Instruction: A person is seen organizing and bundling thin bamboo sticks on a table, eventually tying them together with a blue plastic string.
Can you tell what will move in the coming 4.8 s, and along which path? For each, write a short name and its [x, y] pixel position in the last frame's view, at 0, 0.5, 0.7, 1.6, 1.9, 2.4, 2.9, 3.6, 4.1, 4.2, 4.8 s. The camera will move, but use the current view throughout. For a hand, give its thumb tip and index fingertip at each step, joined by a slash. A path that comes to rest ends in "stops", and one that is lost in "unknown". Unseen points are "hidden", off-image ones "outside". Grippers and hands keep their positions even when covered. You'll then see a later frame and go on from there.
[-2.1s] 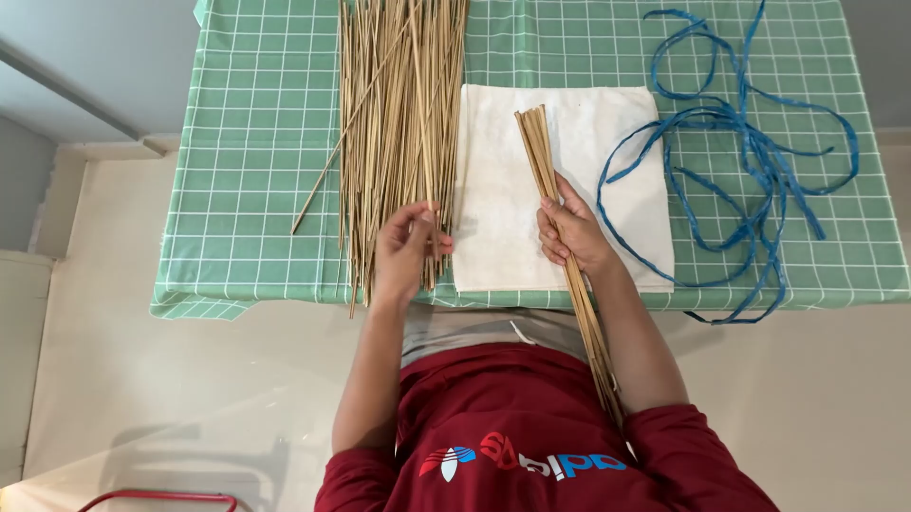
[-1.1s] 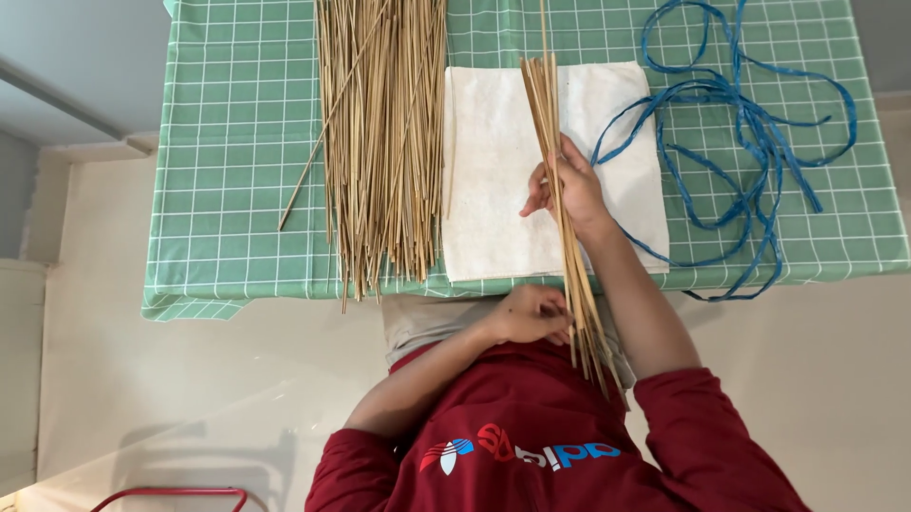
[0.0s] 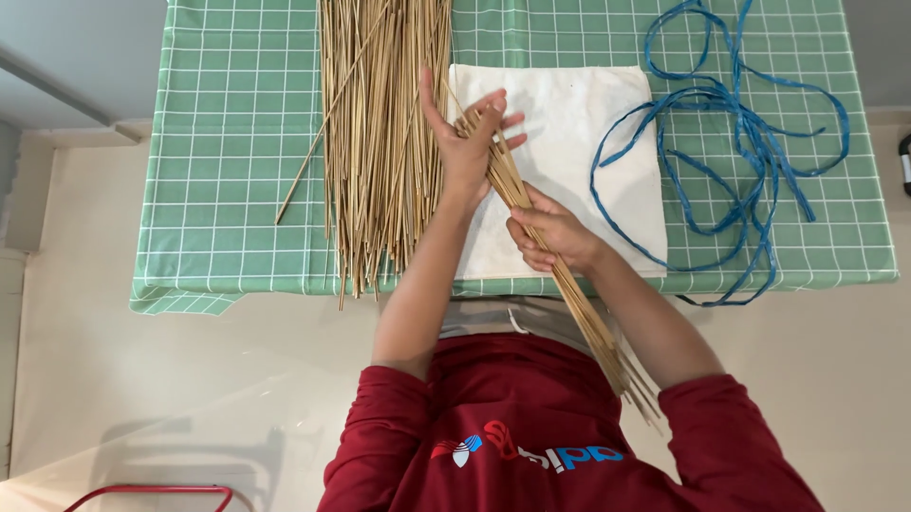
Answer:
left hand: [499, 104]/[423, 72] [461, 120]/[477, 108] [455, 124]/[482, 105] [448, 129]/[482, 135] [439, 127]/[483, 128] [452, 123]/[480, 149] [458, 127]/[479, 139] [465, 131]/[473, 148] [503, 172]/[464, 140] [468, 209]/[423, 158] [414, 238]/[411, 219]
right hand: [510, 211]/[493, 189] [516, 206]/[505, 187] [517, 203]/[510, 187] [512, 213]/[511, 187] [508, 226]/[509, 188] [509, 222]/[510, 187] [507, 226]/[508, 187] [508, 227]/[507, 186] [513, 228]/[511, 192] stops

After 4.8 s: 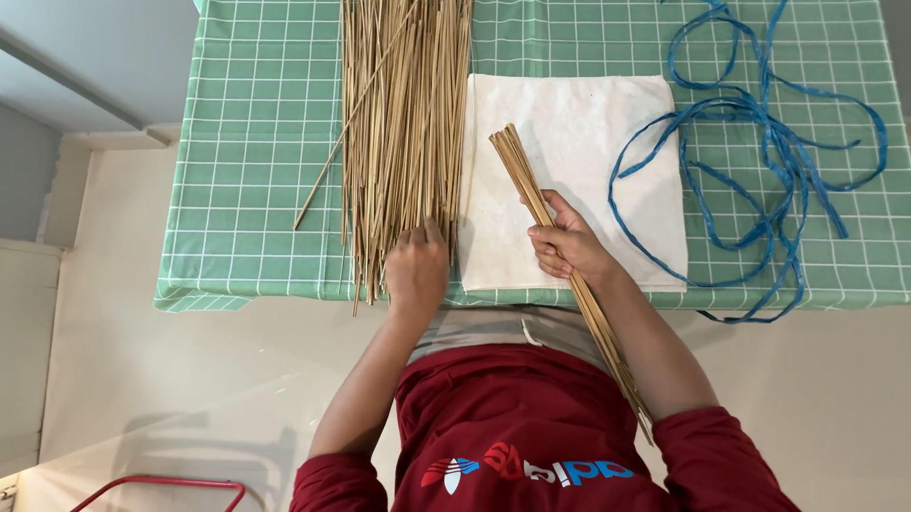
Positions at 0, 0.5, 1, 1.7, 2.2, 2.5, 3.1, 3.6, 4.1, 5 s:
bundle of bamboo sticks: [575, 276] [576, 275] [579, 276] [596, 211] [617, 179] [611, 216] [584, 257] [571, 263] [563, 268] [565, 270]
single bamboo stick: hidden [406, 117] [460, 137] [583, 167] [609, 163] [598, 200] hidden hidden hidden hidden
left hand: [428, 245]/[426, 226] [400, 239]/[407, 239] [455, 262]/[462, 251] [605, 360]/[595, 352] [588, 296]/[578, 310] [506, 123]/[490, 81] [485, 139]/[480, 110] [445, 146]/[470, 123] [459, 147]/[482, 179] [471, 143]/[480, 182]
right hand: [533, 233]/[530, 198] [533, 234]/[530, 199] [537, 221]/[531, 196] [578, 120]/[566, 115] [592, 105]/[579, 104] [567, 173]/[552, 165] [547, 220]/[527, 218] [525, 228]/[511, 221] [516, 237]/[507, 226] [511, 242]/[507, 214]

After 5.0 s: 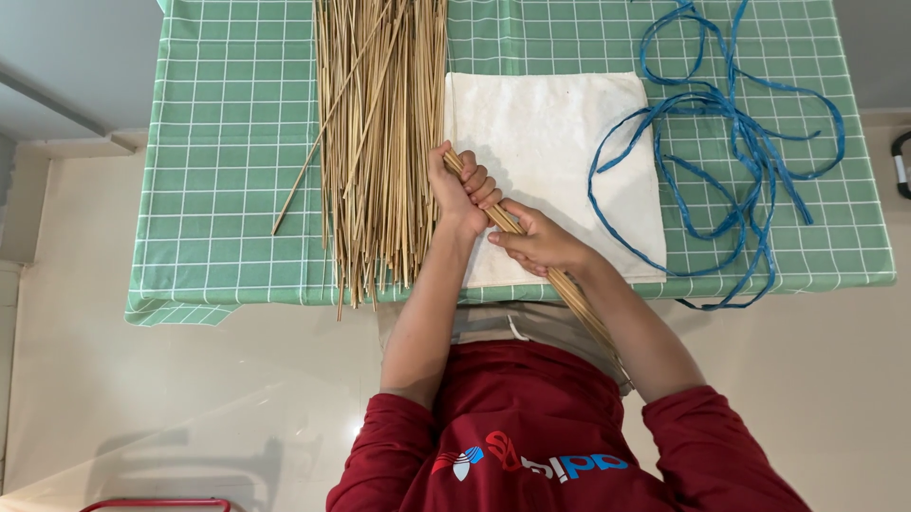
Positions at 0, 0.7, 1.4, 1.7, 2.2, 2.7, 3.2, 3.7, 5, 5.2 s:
bundle of bamboo sticks: [548, 265] [548, 268] [547, 267] [546, 267] [545, 267] [546, 268] [545, 268] [543, 262] [559, 231] [571, 209]
single bamboo stick: hidden hidden hidden hidden hidden hidden hidden hidden [541, 122] [557, 134]
left hand: [451, 141]/[462, 179] [450, 137]/[463, 178] [439, 142]/[463, 177] [449, 143]/[465, 176] [450, 144]/[464, 177] [454, 145]/[463, 177] [440, 143]/[484, 155] [405, 217]/[404, 214] [542, 309]/[536, 305] [568, 317]/[562, 320]
right hand: [494, 239]/[489, 211] [494, 239]/[488, 219] [496, 237]/[489, 218] [495, 239]/[488, 219] [494, 239]/[487, 220] [495, 239]/[487, 220] [499, 233]/[492, 218] [501, 230]/[495, 223] [531, 163]/[517, 159] [551, 133]/[535, 133]

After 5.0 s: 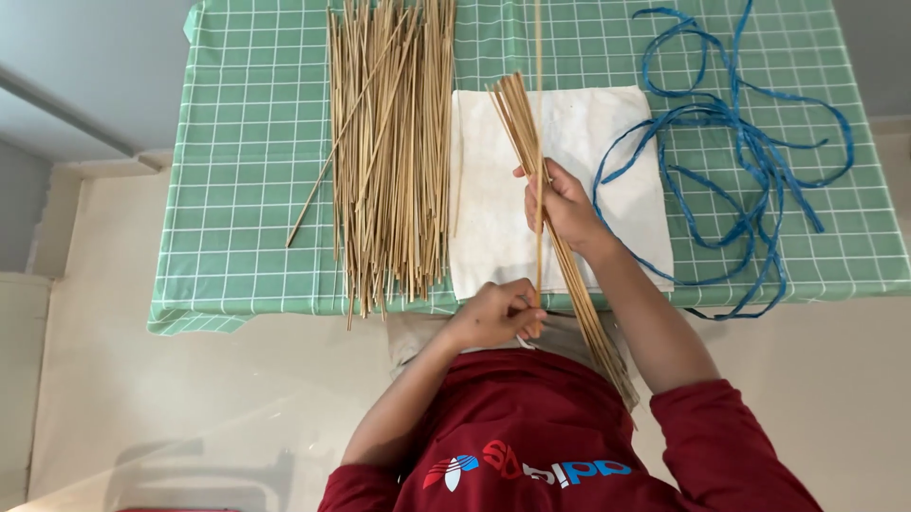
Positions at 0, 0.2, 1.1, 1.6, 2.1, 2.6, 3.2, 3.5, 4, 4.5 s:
bundle of bamboo sticks: [559, 240] [570, 218] [590, 150] [566, 192] [558, 216] [550, 239] [564, 263] [560, 261] [582, 205] [599, 199]
single bamboo stick: [539, 135] [555, 146] [592, 176] hidden hidden hidden hidden hidden hidden hidden
left hand: [544, 317]/[538, 313] [569, 325]/[564, 328] [585, 300]/[585, 299] [627, 291]/[621, 312] [495, 179]/[493, 179] [392, 146]/[448, 153] [418, 170]/[432, 198] [403, 176]/[416, 202] [354, 177]/[366, 202] [404, 181]/[423, 188]
right hand: [530, 175]/[517, 171] [548, 146]/[534, 145] [557, 107]/[547, 112] [511, 155]/[507, 154] [509, 195]/[500, 188] [503, 228]/[499, 219] [496, 238]/[488, 222] [495, 242]/[492, 225] [482, 281]/[494, 244] [549, 174]/[525, 187]

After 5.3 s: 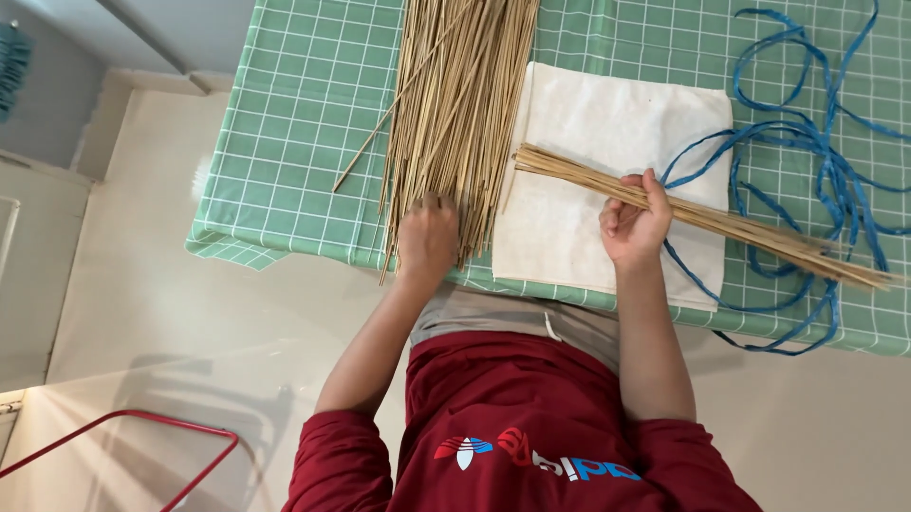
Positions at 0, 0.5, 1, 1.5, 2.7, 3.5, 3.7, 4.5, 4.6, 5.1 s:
bundle of bamboo sticks: [695, 213] [698, 212] [683, 207] [685, 195] [662, 189] [646, 194] [644, 200] [647, 214] stops
single bamboo stick: hidden [376, 58] [642, 56] [681, 202] hidden hidden hidden hidden hidden hidden
left hand: [441, 217]/[438, 212] [332, 178]/[335, 172] [473, 160]/[458, 142] [468, 143]/[457, 146] [445, 130]/[450, 138] [437, 140]/[476, 107] [430, 123]/[476, 140] [448, 133]/[475, 173] [452, 130]/[476, 169] [448, 150]/[453, 139]
right hand: [654, 172]/[629, 179] [655, 169]/[630, 177] [631, 173]/[600, 179] [615, 166]/[584, 166] [594, 163]/[574, 143] [604, 158]/[582, 161] [589, 164]/[572, 165] [577, 180]/[555, 188] [578, 180]/[559, 190] [606, 169]/[588, 183]

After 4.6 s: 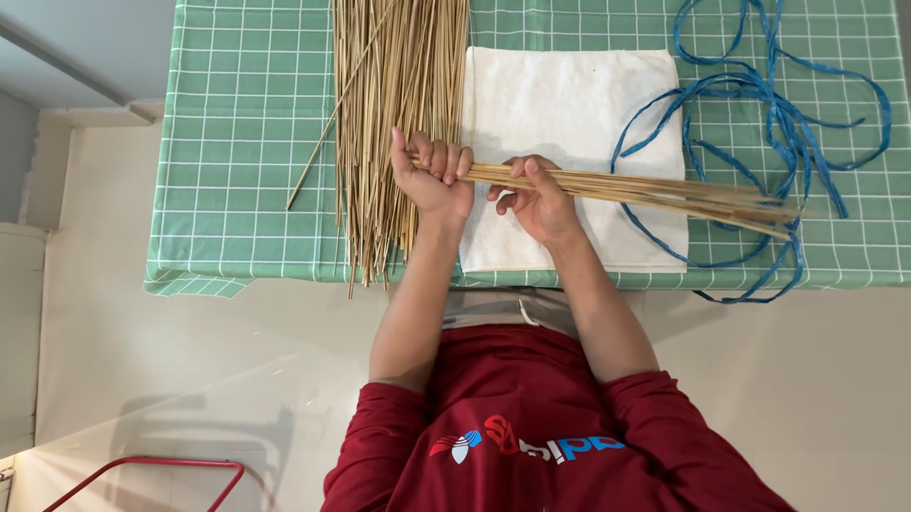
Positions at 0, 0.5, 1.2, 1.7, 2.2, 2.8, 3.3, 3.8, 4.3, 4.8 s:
bundle of bamboo sticks: [601, 186] [604, 179] [608, 179] [607, 180] [604, 177] [605, 177] [595, 187] [590, 202] [581, 181] [587, 180]
single bamboo stick: hidden hidden [448, 94] [336, 97] [476, 108] [604, 187] [591, 225] [561, 250] hidden hidden
left hand: [391, 130]/[423, 167] [391, 151]/[393, 139] [421, 199]/[426, 202] [289, 176]/[298, 179] [334, 158]/[346, 161] [386, 149]/[403, 158] [367, 148]/[389, 159] [358, 135]/[372, 136] [341, 137]/[348, 132] [378, 146]/[383, 143]
right hand: [529, 162]/[512, 175] [557, 147]/[541, 163] [569, 143]/[551, 155] [566, 146]/[549, 159] [548, 156]/[532, 172] [536, 156]/[521, 170] [515, 165]/[501, 168] [486, 194]/[485, 166] [517, 175]/[503, 148] [547, 156]/[516, 166]

